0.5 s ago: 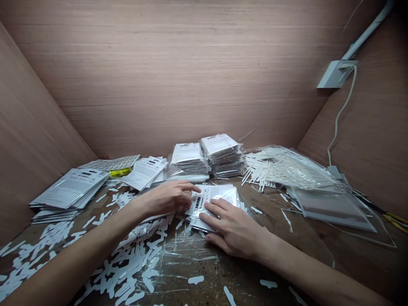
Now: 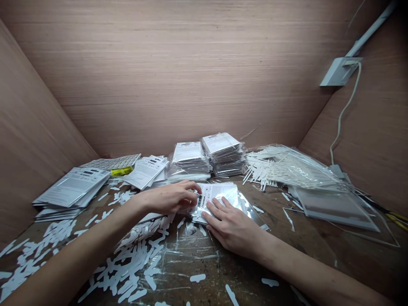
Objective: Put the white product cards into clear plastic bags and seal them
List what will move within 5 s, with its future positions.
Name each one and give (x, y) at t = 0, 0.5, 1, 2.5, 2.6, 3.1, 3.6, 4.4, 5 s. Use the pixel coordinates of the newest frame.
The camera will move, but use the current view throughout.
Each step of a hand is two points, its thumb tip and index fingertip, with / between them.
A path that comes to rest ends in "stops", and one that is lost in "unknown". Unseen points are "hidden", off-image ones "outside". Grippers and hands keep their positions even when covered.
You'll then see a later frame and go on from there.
left hand: (190, 206)/(192, 212) (188, 212)/(187, 216) (188, 213)/(189, 216) (193, 219)/(203, 206) (195, 223)/(206, 203) (210, 235)/(223, 205) (212, 234)/(220, 202) (208, 234)/(216, 197) (208, 227)/(216, 192)
right hand: (210, 226)/(202, 215) (203, 219)/(208, 221) (199, 212)/(203, 216) (218, 226)/(201, 219) (219, 226)/(203, 218) (229, 195)/(233, 183) unknown

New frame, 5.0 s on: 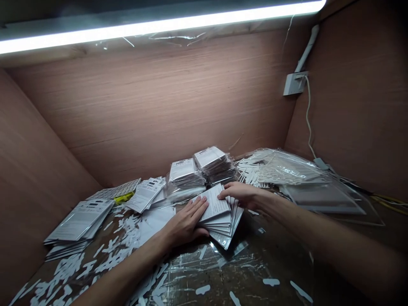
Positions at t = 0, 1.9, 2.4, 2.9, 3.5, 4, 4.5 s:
stack of white product cards: (215, 211) (152, 162) (150, 161) (165, 171) (170, 177) (175, 182) (170, 179)
clear plastic bag: hidden (202, 199) (195, 197) (198, 208) (195, 216) (195, 220) (195, 217)
left hand: (209, 238)/(210, 203) (155, 179)/(150, 168) (144, 175)/(142, 166) (161, 185)/(159, 170) (162, 184)/(166, 171) (173, 190)/(174, 181) (168, 192)/(164, 182)
right hand: (216, 196)/(217, 195) (188, 183)/(196, 163) (197, 171)/(196, 173) (187, 191)/(187, 176) (189, 194)/(188, 175) (189, 196)/(188, 177) (188, 199)/(189, 170)

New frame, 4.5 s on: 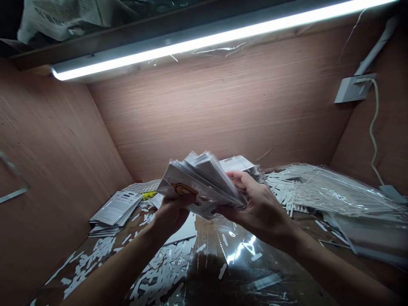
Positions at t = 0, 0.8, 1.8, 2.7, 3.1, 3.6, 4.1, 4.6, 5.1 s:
stack of white product cards: (200, 184) (205, 183) (242, 174) (239, 172) (238, 173) (233, 184) (234, 180) (245, 169) (249, 169)
clear plastic bag: (223, 229) (228, 233) (224, 232) (210, 235) (213, 236) (221, 246) (227, 241) (228, 232) (226, 227)
left hand: (197, 197)/(192, 186) (200, 191)/(199, 181) (224, 222)/(224, 213) (199, 208)/(208, 199) (201, 202)/(203, 191) (213, 223)/(225, 205) (210, 223)/(214, 196) (216, 219)/(210, 199) (210, 207)/(207, 195)
right hand: (217, 209)/(220, 178) (223, 206)/(221, 190) (244, 196)/(237, 183) (245, 191)/(236, 191) (244, 190)/(234, 188) (240, 196)/(231, 192) (240, 196)/(231, 187) (248, 185)/(246, 177) (246, 190)/(245, 175)

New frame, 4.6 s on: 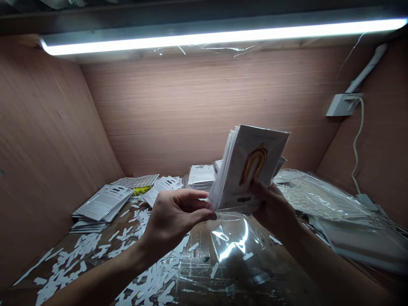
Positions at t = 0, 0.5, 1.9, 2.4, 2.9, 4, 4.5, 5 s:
stack of white product cards: (249, 170) (252, 170) (238, 186) (233, 248) (242, 246) (228, 229) (229, 220) (223, 201)
clear plastic bag: (229, 231) (226, 227) (228, 220) (218, 210) (221, 184) (225, 179) (228, 193) (231, 180)
left hand: (218, 218)/(212, 198) (212, 205)/(208, 194) (224, 219)/(223, 204) (214, 257)/(233, 240) (227, 287)/(241, 302) (212, 236)/(223, 255) (214, 260)/(228, 218) (216, 218)/(201, 174)
right hand: (250, 186)/(248, 178) (247, 190)/(246, 176) (235, 209)/(237, 199) (237, 222)/(221, 203) (261, 212)/(231, 204) (261, 177)/(268, 149) (233, 191)/(225, 191) (234, 185)/(232, 185)

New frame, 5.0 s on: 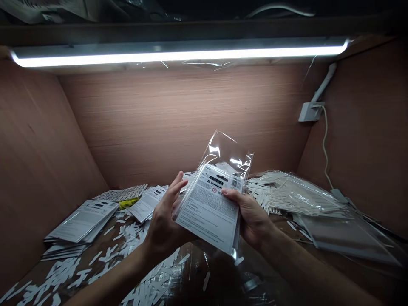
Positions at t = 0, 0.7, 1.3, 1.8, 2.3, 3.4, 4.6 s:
stack of white product cards: (210, 208) (212, 199) (214, 194) (211, 197) (208, 197) (212, 191) (211, 193)
left hand: (204, 227)/(187, 183) (204, 229)/(189, 182) (198, 239)/(187, 188) (199, 235)/(190, 182) (199, 225)/(191, 181) (195, 208)/(186, 179) (195, 203)/(187, 183)
right hand: (220, 191)/(219, 191) (214, 201)/(214, 191) (218, 198)/(216, 191) (213, 202)/(212, 197) (210, 206)/(209, 198) (212, 203)/(209, 194) (209, 210)/(206, 196)

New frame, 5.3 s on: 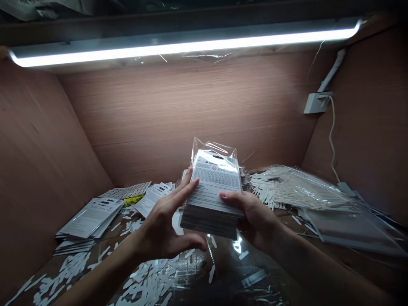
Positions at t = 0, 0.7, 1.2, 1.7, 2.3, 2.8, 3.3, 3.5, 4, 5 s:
stack of white product cards: (214, 192) (209, 190) (208, 183) (204, 183) (206, 185) (206, 182) (204, 186) (211, 206) (212, 217) (209, 230)
clear plastic bag: (214, 187) (209, 185) (208, 181) (204, 180) (206, 183) (206, 182) (205, 195) (211, 214) (211, 229) (203, 238)
left hand: (207, 245)/(200, 179) (209, 224)/(198, 182) (204, 212)/(199, 187) (189, 208)/(190, 180) (199, 215)/(193, 184) (199, 211)/(191, 184) (200, 212)/(187, 181) (200, 211)/(194, 190) (201, 228)/(196, 195) (205, 240)/(209, 229)
right hand: (218, 192)/(212, 190) (210, 205)/(206, 198) (206, 209)/(200, 199) (200, 220)/(198, 205) (206, 210)/(201, 202) (206, 210)/(200, 199) (238, 191)/(222, 200) (231, 226)/(221, 174) (219, 236)/(209, 200) (211, 243)/(201, 217)

